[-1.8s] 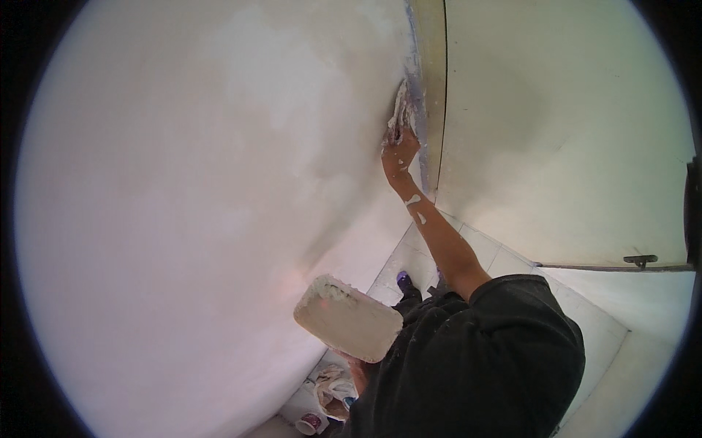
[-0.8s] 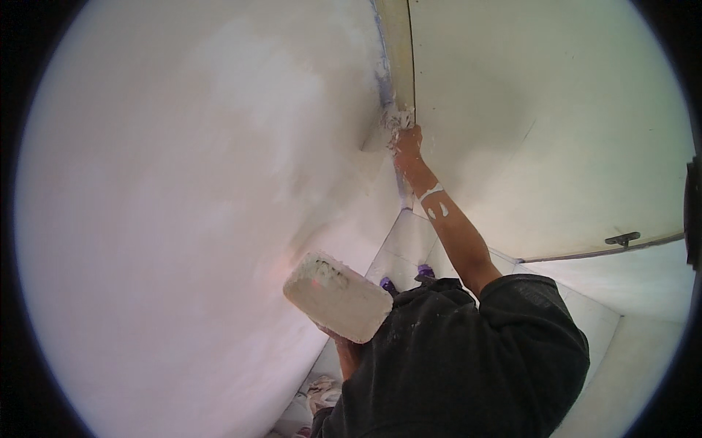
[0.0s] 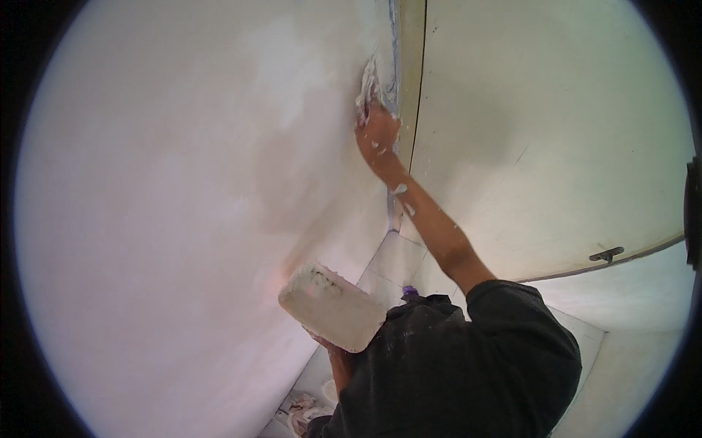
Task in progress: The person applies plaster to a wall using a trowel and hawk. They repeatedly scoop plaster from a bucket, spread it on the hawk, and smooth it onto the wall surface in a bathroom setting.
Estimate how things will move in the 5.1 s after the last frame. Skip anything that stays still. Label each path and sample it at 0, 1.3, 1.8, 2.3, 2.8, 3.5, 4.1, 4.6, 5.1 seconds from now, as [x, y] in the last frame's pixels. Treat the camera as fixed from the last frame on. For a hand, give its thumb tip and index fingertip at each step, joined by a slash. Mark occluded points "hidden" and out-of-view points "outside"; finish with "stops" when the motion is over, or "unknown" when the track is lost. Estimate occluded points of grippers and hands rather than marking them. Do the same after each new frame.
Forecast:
plaster-covered flat scraper: [369, 88] [376, 54] [372, 19] [344, 14] [353, 258] [326, 273] [356, 273] [359, 258] [373, 240]
rectangular plaster tray: [331, 308] [317, 306] [318, 308] [321, 307] [335, 267] [331, 271] [346, 268] [355, 266] [343, 272]
left hand: [306, 304]/[312, 290] [296, 311]/[301, 291] [293, 315]/[297, 293] [289, 311]/[294, 286] [298, 283]/[304, 261] [295, 286]/[304, 258] [310, 280]/[320, 256] stops
right hand: [361, 121]/[367, 108] [363, 86]/[374, 74] [360, 47]/[366, 44] [331, 46]/[344, 32] [363, 261]/[360, 237] [335, 282]/[335, 266] [355, 277]/[359, 252] [373, 259]/[372, 236] [392, 238]/[385, 227]

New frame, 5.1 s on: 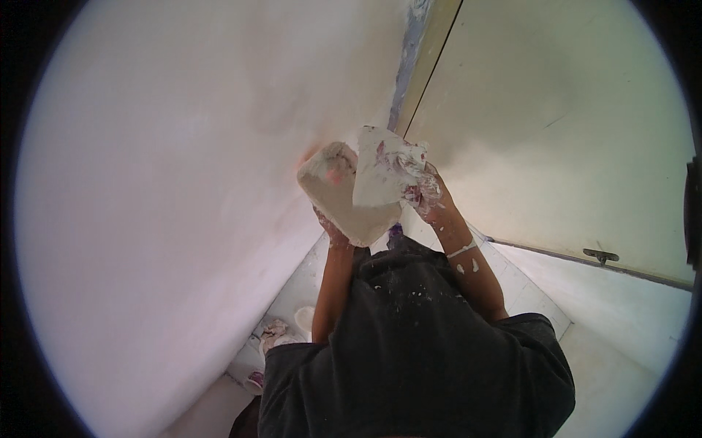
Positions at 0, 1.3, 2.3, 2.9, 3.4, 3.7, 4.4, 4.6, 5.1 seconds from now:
plaster-covered flat scraper: [387, 166] [388, 107] [382, 149] [390, 108] [445, 35] [333, 67] [421, 24] [459, 12] [390, 86]
rectangular plaster tray: [348, 195] [357, 237] [315, 252] [334, 245] [333, 238] [322, 243] [323, 246] [328, 247] [326, 240]
left hand: [316, 199]/[329, 176] [321, 237]/[336, 216] [300, 241]/[310, 219] [308, 232]/[313, 207] [303, 225]/[318, 200] [295, 235]/[310, 207] [296, 240]/[308, 212] [303, 235]/[301, 205] [297, 230]/[305, 204]
right hand: [409, 169]/[403, 156] [396, 96]/[400, 90] [393, 147]/[394, 142] [396, 116]/[399, 97] [433, 44]/[440, 34] [327, 110]/[334, 106] [405, 37]/[408, 30] [433, 23]/[433, 14] [381, 102]/[390, 84]

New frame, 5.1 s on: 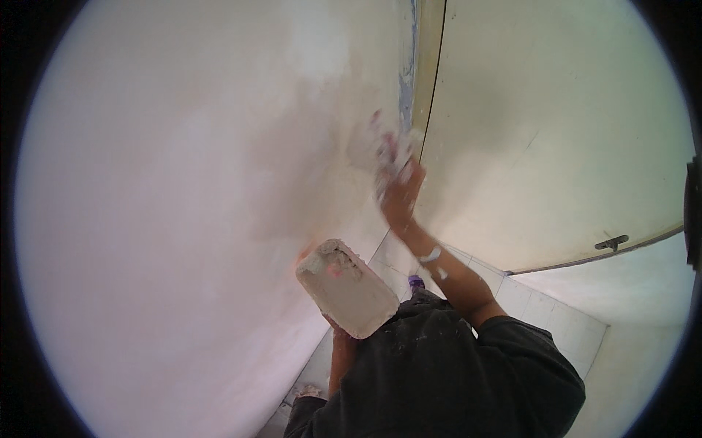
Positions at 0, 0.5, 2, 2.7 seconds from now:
plaster-covered flat scraper: [382, 145] [335, 138] [399, 236] [422, 235]
rectangular plaster tray: [347, 288] [352, 283] [367, 238] [350, 236]
left hand: [320, 280]/[324, 258] [322, 277]/[332, 253] [329, 251]/[339, 230] [315, 250]/[326, 230]
right hand: [377, 158]/[381, 143] [342, 177]/[342, 141] [424, 252]/[409, 229] [442, 246]/[419, 237]

